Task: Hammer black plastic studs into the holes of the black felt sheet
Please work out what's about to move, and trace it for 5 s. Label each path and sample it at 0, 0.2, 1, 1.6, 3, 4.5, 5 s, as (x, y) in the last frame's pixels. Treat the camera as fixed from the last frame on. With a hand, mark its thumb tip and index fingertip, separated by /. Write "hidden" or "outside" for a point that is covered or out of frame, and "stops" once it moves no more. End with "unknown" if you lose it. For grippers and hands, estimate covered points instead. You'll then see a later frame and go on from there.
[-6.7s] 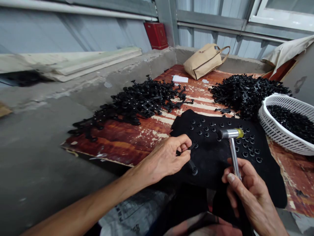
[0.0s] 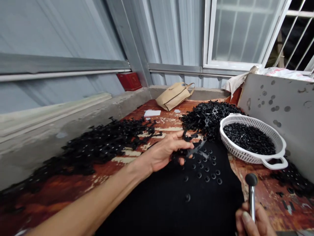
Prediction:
small mallet with yellow and black tips: hidden hidden (247, 198) (242, 210) (200, 199) hidden hidden
black plastic scissor-link piece: (183, 148) (178, 191) (157, 197) (164, 211) (172, 221) (176, 202) (177, 202)
black plastic scissor-link piece: (199, 150) (196, 206) (224, 205) (230, 199) stops
left hand: (195, 146)/(191, 141) (195, 190)/(191, 184) (167, 192)/(171, 187) (180, 203)/(179, 201) (186, 222)/(181, 217) (185, 199)/(169, 193) (185, 199)/(170, 193)

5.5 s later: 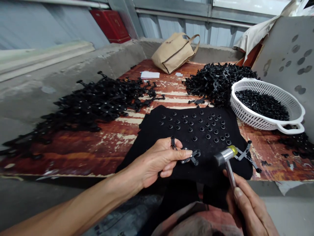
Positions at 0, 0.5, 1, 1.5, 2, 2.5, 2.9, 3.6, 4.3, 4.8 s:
small mallet with yellow and black tips: (231, 176) (218, 162) (217, 160) (226, 162) (221, 162) (237, 163) (214, 154) (219, 158) (224, 164) (225, 163)
left hand: (195, 152)/(180, 147) (191, 150)/(180, 146) (193, 150)/(181, 145) (192, 151)/(181, 147) (193, 152)/(179, 149) (193, 152)/(178, 151) (193, 152)/(179, 149) (196, 154)/(182, 149) (180, 154)/(188, 141) (188, 146)/(179, 150)
right hand: (235, 187)/(225, 174) (232, 186)/(219, 157) (232, 190)/(218, 160) (233, 183)/(229, 154) (236, 188)/(227, 159) (243, 191)/(236, 155) (240, 188)/(224, 157) (237, 188)/(223, 156) (228, 183)/(225, 159) (227, 182)/(226, 158)

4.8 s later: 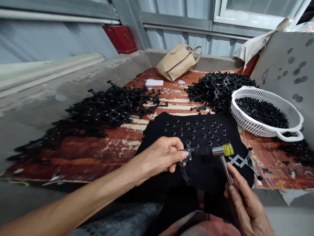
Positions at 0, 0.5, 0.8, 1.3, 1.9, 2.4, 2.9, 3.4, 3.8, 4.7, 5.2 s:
small mallet with yellow and black tips: (227, 170) (227, 171) (227, 171) (227, 171) (224, 164) (226, 149) (212, 147) (208, 148) (232, 167) stops
black plastic scissor-link piece: (185, 159) (186, 156) (187, 156) (187, 156) (187, 157) (188, 157) (189, 158) (190, 157) (189, 158) (177, 150) (176, 151)
left hand: (191, 153)/(182, 157) (193, 145)/(184, 151) (194, 146)/(185, 152) (194, 146)/(186, 152) (193, 146)/(186, 152) (192, 148)/(186, 155) (191, 148)/(186, 156) (191, 149)/(188, 151) (180, 163)/(197, 159) (181, 150)/(181, 154) (191, 139)/(187, 142)
right hand: (229, 190)/(227, 166) (230, 189)/(229, 166) (231, 189)/(229, 167) (230, 192)/(228, 167) (230, 189)/(228, 160) (232, 176)/(223, 144) (230, 175)/(212, 145) (228, 174)/(210, 147) (235, 186)/(235, 161) (233, 183)/(232, 165) (233, 185)/(231, 165)

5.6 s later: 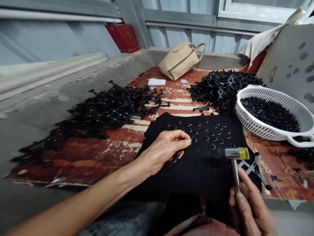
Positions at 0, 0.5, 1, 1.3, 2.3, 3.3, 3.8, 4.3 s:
small mallet with yellow and black tips: (236, 175) (236, 175) (212, 140) (216, 128) hidden (205, 152) (215, 153) (221, 160)
black plastic scissor-link piece: (177, 155) (177, 155) (181, 155) (182, 154) (178, 163) (202, 188) hidden hidden
left hand: (193, 142)/(189, 144) (194, 143)/(189, 145) (194, 144)/(192, 147) (192, 144)/(192, 147) (188, 155)/(187, 148) (197, 164)/(203, 163) (201, 211)/(203, 206) outside
right hand: (238, 194)/(236, 170) (238, 194)/(236, 170) (229, 166)/(212, 138) (229, 159)/(212, 129) unknown

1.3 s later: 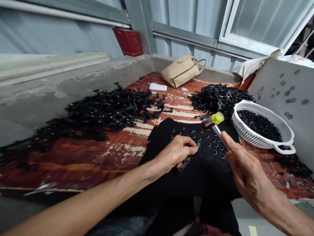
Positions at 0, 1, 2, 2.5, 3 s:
small mallet with yellow and black tips: (220, 135) hidden (211, 156) (220, 156) (225, 162)
black plastic scissor-link piece: (187, 158) (187, 165) (209, 188) hidden hidden
left hand: (197, 149)/(196, 152) (198, 158)/(194, 152) (203, 166)/(208, 166) (199, 217)/(200, 213) outside

